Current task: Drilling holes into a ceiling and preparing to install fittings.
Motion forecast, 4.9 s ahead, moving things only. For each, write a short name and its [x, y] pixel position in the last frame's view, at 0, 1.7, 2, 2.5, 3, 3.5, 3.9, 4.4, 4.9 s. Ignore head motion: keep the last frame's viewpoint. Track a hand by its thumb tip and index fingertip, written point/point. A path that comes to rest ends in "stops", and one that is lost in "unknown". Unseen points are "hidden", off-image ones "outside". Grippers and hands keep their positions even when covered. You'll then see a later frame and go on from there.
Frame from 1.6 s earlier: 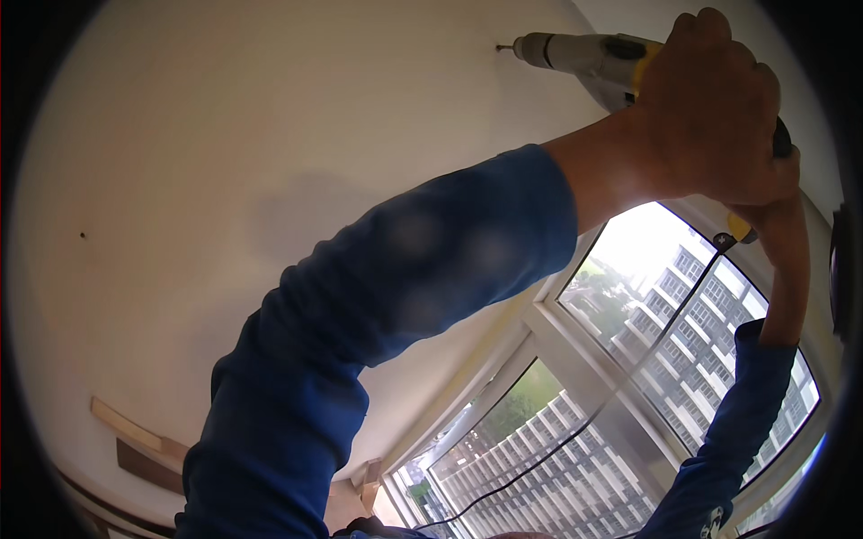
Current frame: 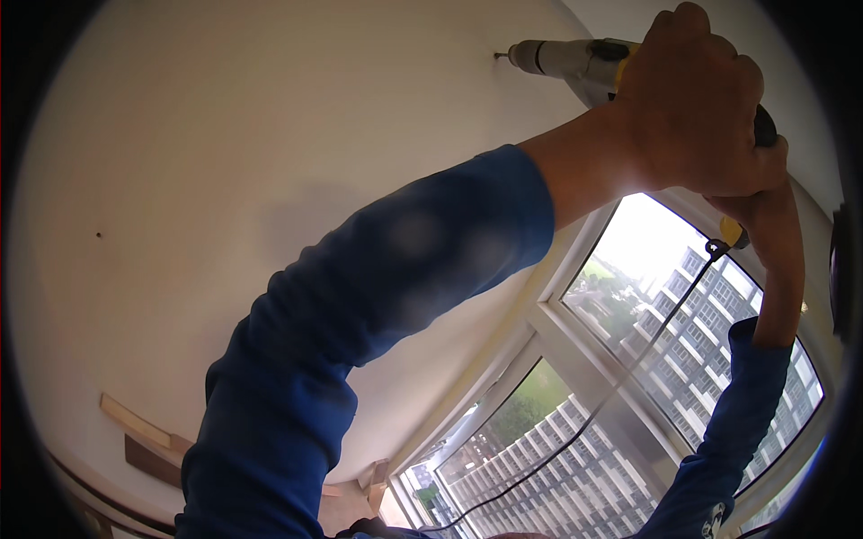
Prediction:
yellow and grey corded drill: [610, 73] [611, 69] [622, 71] [621, 79] [602, 61] [616, 68] [603, 61] [598, 68] [678, 134]
right hand: [706, 184]/[724, 141] [702, 181]/[718, 138] [705, 186]/[718, 147] [699, 182]/[716, 139] [702, 181]/[717, 139] [704, 182]/[723, 140] [701, 181]/[715, 132] [685, 177]/[690, 130] [724, 263]/[739, 215]

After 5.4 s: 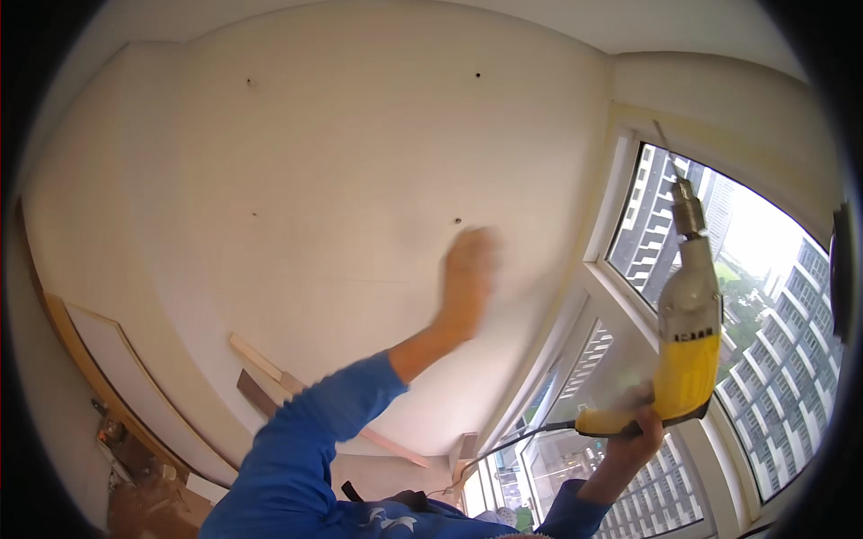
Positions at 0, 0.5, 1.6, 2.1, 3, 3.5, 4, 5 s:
yellow and grey corded drill: [689, 337] [698, 378] [681, 387] [641, 380] [556, 372] [568, 352] [613, 260] [526, 70]
left hand: [480, 252]/[483, 265] [434, 163]/[437, 158] [461, 61]/[461, 55] [457, 57]/[451, 52] [447, 54]/[445, 47] [454, 55]/[451, 51] [516, 157]/[524, 150] [644, 114]/[600, 69]
right hand: [640, 409]/[650, 377] [642, 443]/[645, 422] [631, 445]/[632, 430] [617, 435]/[603, 426] [542, 424]/[549, 406] [555, 418]/[561, 388] [604, 332]/[614, 306] [611, 144]/[615, 96]

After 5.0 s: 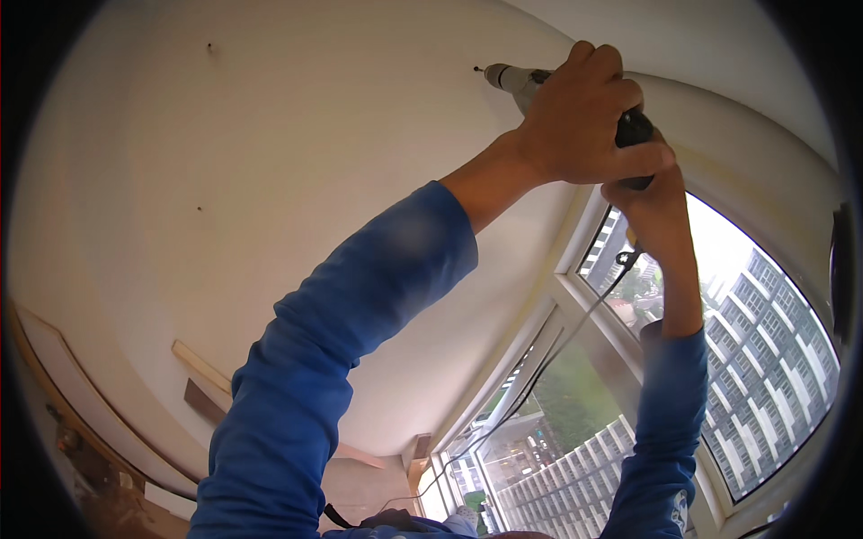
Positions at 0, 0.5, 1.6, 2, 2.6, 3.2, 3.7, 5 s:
yellow and grey corded drill: [539, 92] [531, 77] [562, 75] [551, 72] [558, 76] [565, 72] [549, 76] [539, 78]
left hand: [653, 158]/[617, 107] [658, 99]/[616, 62] [660, 103]/[623, 60] [646, 99]/[609, 54] [656, 107]/[626, 65] [679, 91]/[641, 59] [663, 110]/[626, 66] [658, 83]/[611, 64]
right hand: [609, 177]/[620, 131] [628, 147]/[629, 97] [675, 159]/[701, 114] [659, 151]/[684, 106] [644, 161]/[676, 130] [658, 155]/[688, 111] [640, 156]/[669, 118] [653, 141]/[663, 99]

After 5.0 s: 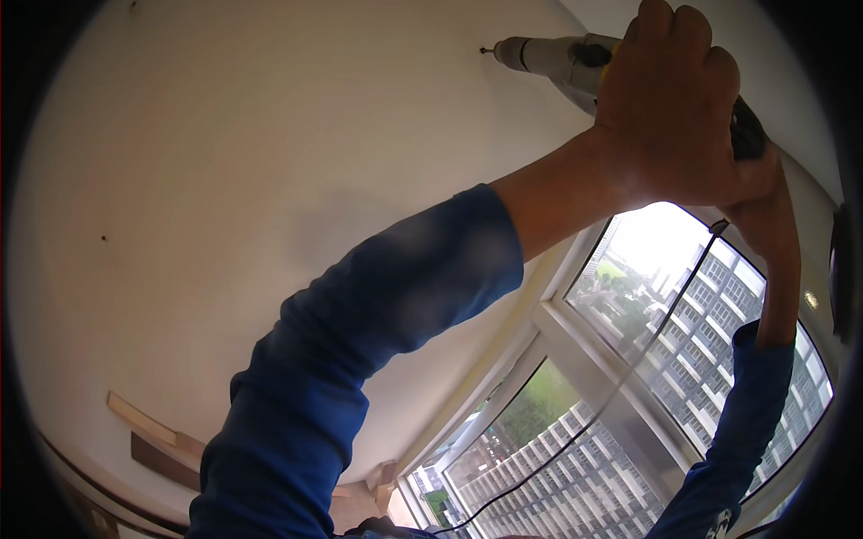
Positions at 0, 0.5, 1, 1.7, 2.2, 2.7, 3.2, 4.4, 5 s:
yellow and grey corded drill: [593, 73] [618, 63] [598, 71] [597, 75] [611, 67] [599, 71] [613, 65] [583, 71] [597, 63]
left hand: [770, 132]/[722, 89] [776, 125]/[732, 75] [767, 162]/[721, 96] [772, 165]/[726, 101] [778, 144]/[731, 84] [769, 152]/[724, 96] [782, 145]/[732, 89] [765, 141]/[718, 87] [774, 130]/[724, 81]
right hand: [708, 175]/[724, 130] [715, 173]/[740, 129] [690, 188]/[714, 148] [685, 187]/[707, 150] [705, 173]/[729, 125] [692, 184]/[714, 137] [703, 178]/[717, 142] [691, 175]/[709, 128] [705, 170]/[720, 123]

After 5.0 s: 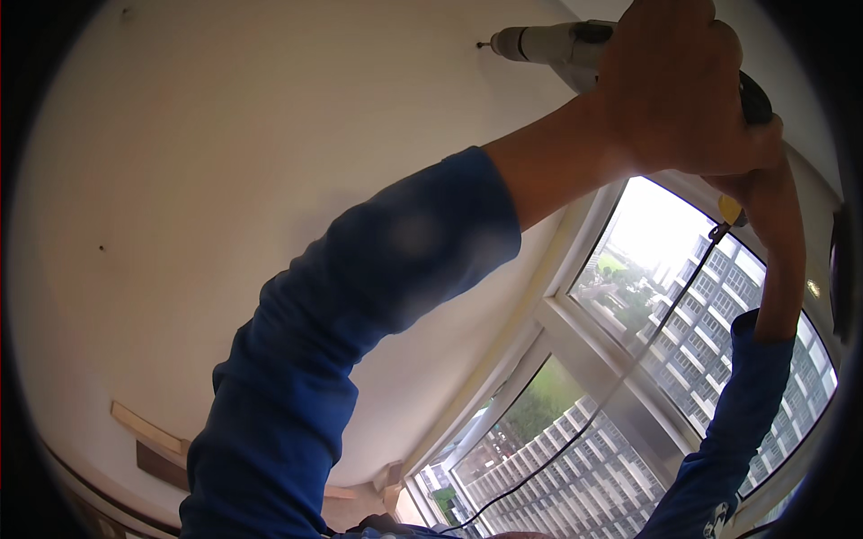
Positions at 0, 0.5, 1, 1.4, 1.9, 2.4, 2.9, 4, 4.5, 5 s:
left hand: [771, 117]/[719, 70] [769, 148]/[718, 82] [771, 127]/[720, 71] [773, 134]/[722, 71] [768, 128]/[722, 77] [771, 124]/[725, 82] [761, 123]/[719, 84] [771, 122]/[721, 68] [769, 147]/[719, 80] [760, 133]/[710, 85]
right hand: [703, 159]/[716, 112] [696, 179]/[709, 139] [697, 164]/[715, 119] [694, 165]/[711, 116] [685, 168]/[701, 123] [709, 162]/[724, 122] [688, 160]/[707, 108] [699, 162]/[717, 117] [691, 173]/[708, 133] [695, 175]/[713, 135]

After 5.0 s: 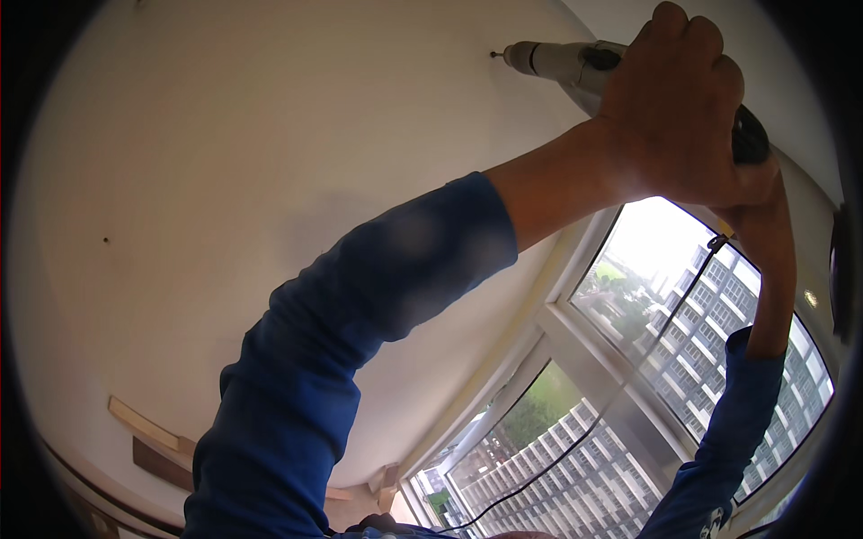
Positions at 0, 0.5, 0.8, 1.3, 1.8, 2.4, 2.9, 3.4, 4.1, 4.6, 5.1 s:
yellow and grey corded drill: [596, 75] [595, 63] [597, 68] [578, 70] [698, 254] [632, 410] [619, 421] [609, 420] [516, 423] [482, 419] [484, 418]
small wall anchor: hidden hidden hidden hidden hidden hidden [452, 40] [440, 46] [436, 27] [441, 28] [433, 21]
left hand: [768, 143]/[720, 95] [772, 140]/[719, 83] [767, 147]/[717, 92] [723, 136]/[685, 83] [741, 383]/[742, 331] [322, 339]/[323, 327] [466, 27]/[459, 23] [447, 41]/[447, 32] [447, 24]/[431, 22] [458, 18]/[443, 18] [443, 25]/[432, 17]
right hand: [701, 184]/[719, 144] [696, 178]/[714, 134] [698, 180]/[711, 133] [687, 170]/[680, 105] [659, 354]/[673, 337] [597, 479]/[589, 457] [592, 489]/[581, 474] [588, 482]/[578, 468] [521, 494]/[511, 469] [490, 485]/[481, 455] [497, 484]/[482, 451]

